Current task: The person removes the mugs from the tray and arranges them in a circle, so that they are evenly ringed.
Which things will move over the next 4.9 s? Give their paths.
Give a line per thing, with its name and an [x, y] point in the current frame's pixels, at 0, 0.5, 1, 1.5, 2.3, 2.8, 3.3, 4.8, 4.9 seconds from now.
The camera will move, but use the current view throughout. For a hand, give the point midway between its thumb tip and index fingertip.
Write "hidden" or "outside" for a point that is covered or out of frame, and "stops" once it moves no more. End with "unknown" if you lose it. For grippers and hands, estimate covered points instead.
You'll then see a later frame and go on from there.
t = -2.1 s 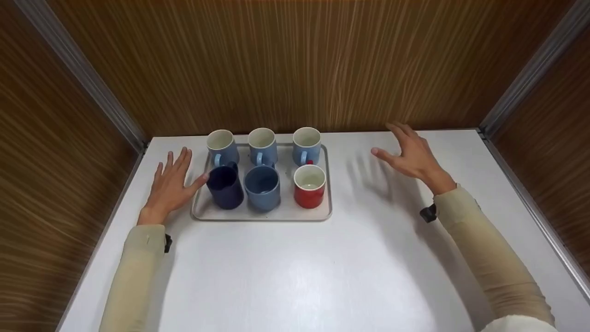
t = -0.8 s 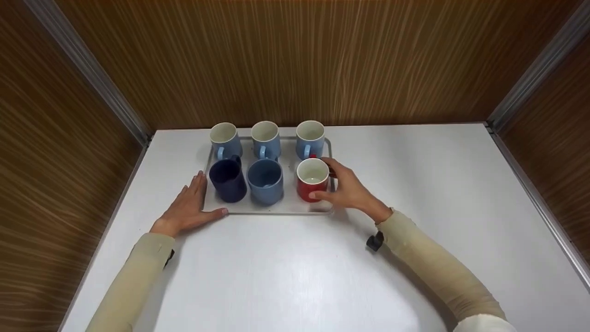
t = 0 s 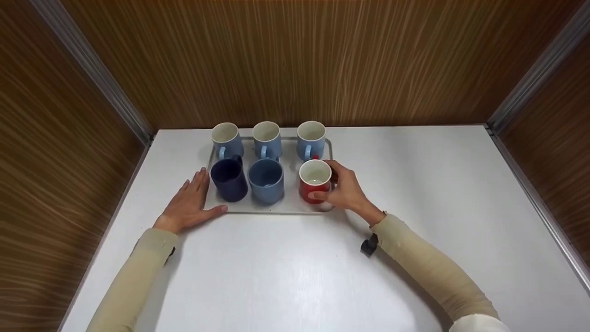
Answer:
red mug: [315, 181] [324, 174] [351, 153] [375, 139] [395, 139] [407, 143] [412, 144] stops
right hand: [318, 177] [327, 169] [354, 147] [380, 134] [401, 132] [413, 134] [418, 137] [313, 153] [303, 160]

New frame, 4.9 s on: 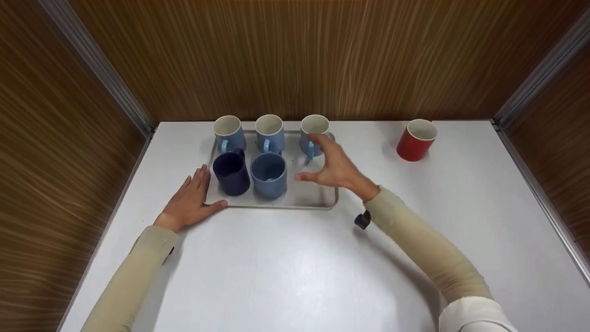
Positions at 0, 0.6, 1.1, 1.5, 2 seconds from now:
wide slate-blue mug: [268, 175] [269, 174] [269, 175] [270, 172] [290, 165]
right hand: [306, 154] [276, 173] [271, 175] [273, 173] [292, 167]

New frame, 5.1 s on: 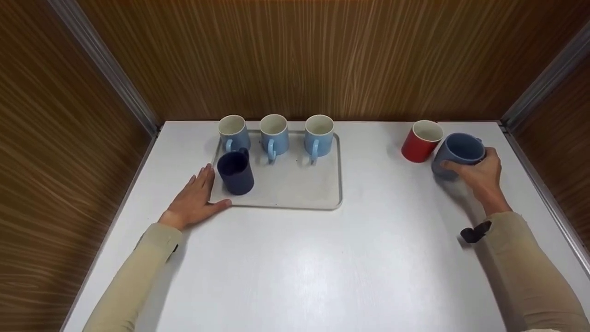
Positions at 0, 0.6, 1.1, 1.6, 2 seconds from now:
right hand: [465, 152] [464, 150] [463, 150] [451, 125] [358, 108]

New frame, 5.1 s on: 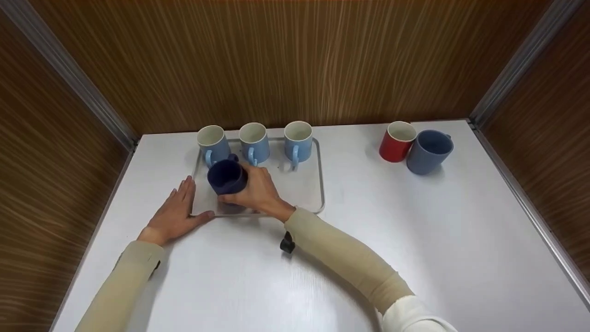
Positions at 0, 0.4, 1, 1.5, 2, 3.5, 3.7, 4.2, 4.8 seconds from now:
navy mug: [227, 179] [246, 177] [285, 168] [322, 160] [351, 155] [380, 161] stops
right hand: [231, 181] [249, 177] [287, 165] [325, 156] [356, 150] [387, 156] [388, 156] stops

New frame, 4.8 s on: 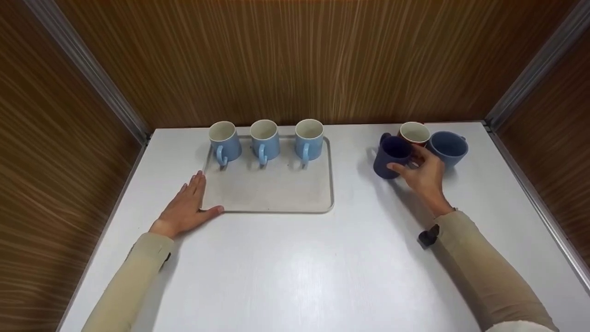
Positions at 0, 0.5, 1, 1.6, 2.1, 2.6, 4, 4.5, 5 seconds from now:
right hand: [403, 153] [402, 152] [390, 138] [343, 142] [319, 148] [309, 149] [309, 153] [314, 156] [324, 160]

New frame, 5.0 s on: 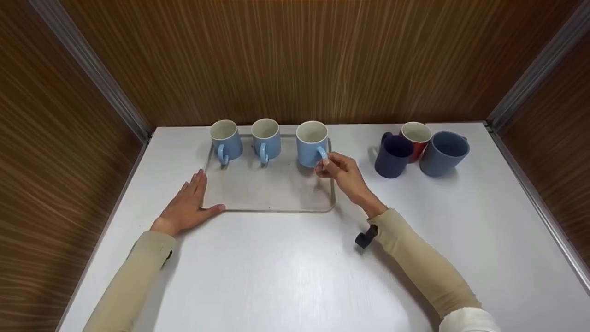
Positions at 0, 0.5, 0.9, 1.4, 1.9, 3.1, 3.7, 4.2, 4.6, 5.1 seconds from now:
light blue mug with white inside: [312, 144] [323, 144] [350, 141] [394, 145] [426, 160] [442, 177] [445, 181] stops
right hand: [325, 160] [338, 163] [368, 160] [417, 166] [457, 178] [466, 195] [469, 198] [472, 201] [474, 199] [485, 178]

